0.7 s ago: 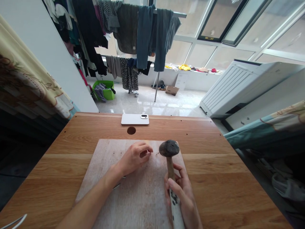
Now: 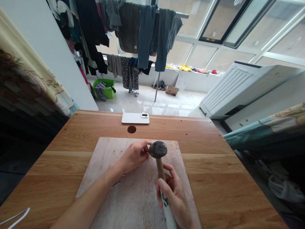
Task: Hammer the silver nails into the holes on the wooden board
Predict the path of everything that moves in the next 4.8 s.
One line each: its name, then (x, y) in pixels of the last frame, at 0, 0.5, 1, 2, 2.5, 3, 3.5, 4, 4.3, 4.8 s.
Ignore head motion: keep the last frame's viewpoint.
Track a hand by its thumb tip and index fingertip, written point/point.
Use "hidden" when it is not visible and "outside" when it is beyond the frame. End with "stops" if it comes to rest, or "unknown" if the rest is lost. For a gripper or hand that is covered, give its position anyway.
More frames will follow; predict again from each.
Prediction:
rubber mallet with white grip: (161, 171) (160, 172) (160, 172) (172, 174) (172, 174) (173, 174) (170, 173) (156, 168) (158, 167) (155, 169)
left hand: (147, 154)/(154, 147) (147, 154)/(153, 145) (147, 154)/(153, 146) (114, 177)/(117, 180) (134, 155)/(138, 158) (140, 151)/(142, 154) (141, 152)/(146, 149) stops
right hand: (160, 176)/(158, 166) (158, 178)/(156, 168) (158, 176)/(156, 168) (168, 175)/(163, 170) (167, 175)/(163, 169) (167, 177)/(163, 170) (165, 173)/(160, 168) (155, 164)/(148, 162) (159, 164)/(151, 162) (154, 166)/(147, 163)

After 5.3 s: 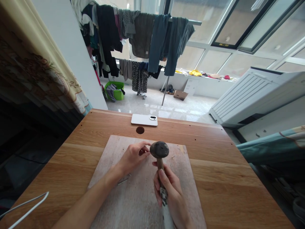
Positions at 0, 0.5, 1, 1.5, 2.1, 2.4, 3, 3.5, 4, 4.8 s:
rubber mallet with white grip: (161, 170) (157, 172) (164, 170) (163, 170) (162, 185) (162, 193) (157, 170) (149, 165) (161, 185) (161, 185)
left hand: (148, 152)/(154, 146) (147, 152)/(153, 147) (122, 170)/(125, 173) (135, 153)/(138, 156) (141, 152)/(144, 154) (142, 151)/(142, 153) (141, 151)/(144, 150) (140, 151)/(145, 143) (118, 182)/(122, 185) (133, 150)/(133, 154)
right hand: (161, 168)/(153, 165) (156, 170)/(148, 166) (162, 168)/(156, 164) (163, 168)/(156, 165) (156, 188)/(152, 182) (156, 197)/(153, 195) (152, 167)/(149, 168) (144, 161)/(144, 164) (157, 185)/(154, 189) (156, 189)/(154, 187)

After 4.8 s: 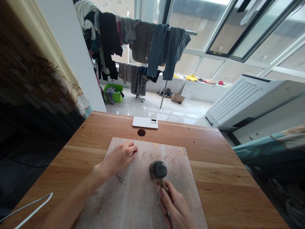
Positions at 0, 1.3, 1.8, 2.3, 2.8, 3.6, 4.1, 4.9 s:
rubber mallet with white grip: (163, 186) (163, 186) (153, 172) (147, 168) (145, 169) (157, 187) (157, 187) (157, 185)
left hand: (135, 152)/(135, 156) (136, 153)/(138, 154) (136, 152)/(140, 151) (134, 153)/(140, 149) (136, 153)/(141, 148) (114, 180)/(119, 183) (132, 148)/(133, 149) (130, 151)/(133, 151)
right hand: (159, 190)/(156, 189) (159, 188)/(156, 186) (148, 169)/(145, 169) (140, 164)/(140, 167) (140, 166)/(138, 170) (155, 192)/(153, 183) (154, 190)/(152, 183) (154, 184)/(150, 182)

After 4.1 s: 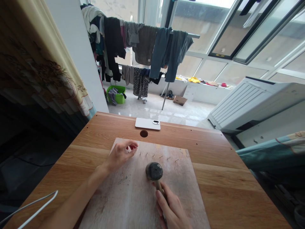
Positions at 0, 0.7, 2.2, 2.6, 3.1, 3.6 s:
rubber mallet with white grip: (159, 188) (160, 186) (153, 188) stops
left hand: (135, 149)/(136, 149) (133, 152)/(136, 151) (122, 178)/(126, 176) (120, 179)/(129, 180) (126, 149)/(128, 149) (127, 151)/(130, 152)
right hand: (157, 191)/(155, 183) (157, 184)/(152, 182) (152, 190)/(149, 185) (151, 189)/(149, 184) (151, 189)/(147, 186) (150, 188)/(146, 186)

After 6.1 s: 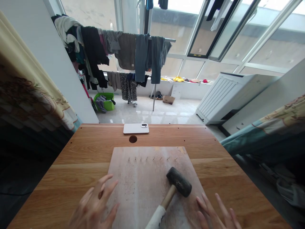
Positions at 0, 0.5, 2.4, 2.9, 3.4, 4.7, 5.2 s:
pale wooden board: (152, 190) (210, 182) (150, 183) stops
silver nail: (129, 159) (129, 159) (129, 159) (129, 159) (129, 159) (129, 159) (131, 152)
silver nail: hidden hidden (122, 155) (122, 155) (122, 155) (128, 151) hidden
left hand: (115, 199)/(119, 182) (181, 197)/(182, 183) unknown

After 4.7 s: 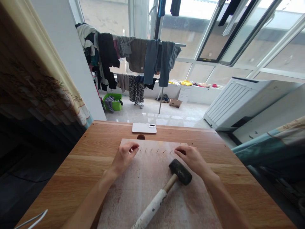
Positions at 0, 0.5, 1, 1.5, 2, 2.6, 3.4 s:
bunch of silver nails: hidden hidden (147, 164) (141, 167) (138, 164) (142, 167) (137, 167)
left hand: (139, 148)/(140, 148) (144, 146)/(143, 147) (149, 157)/(150, 157) (145, 162)/(145, 156) (140, 155)/(141, 155) (142, 155)/(146, 155) (136, 158)/(138, 156)
right hand: (175, 150)/(173, 154) (171, 148)/(172, 153) (152, 158)/(149, 157) (166, 148)/(166, 154) (159, 149)/(160, 149) (150, 154)/(149, 153) (143, 152)/(142, 153)

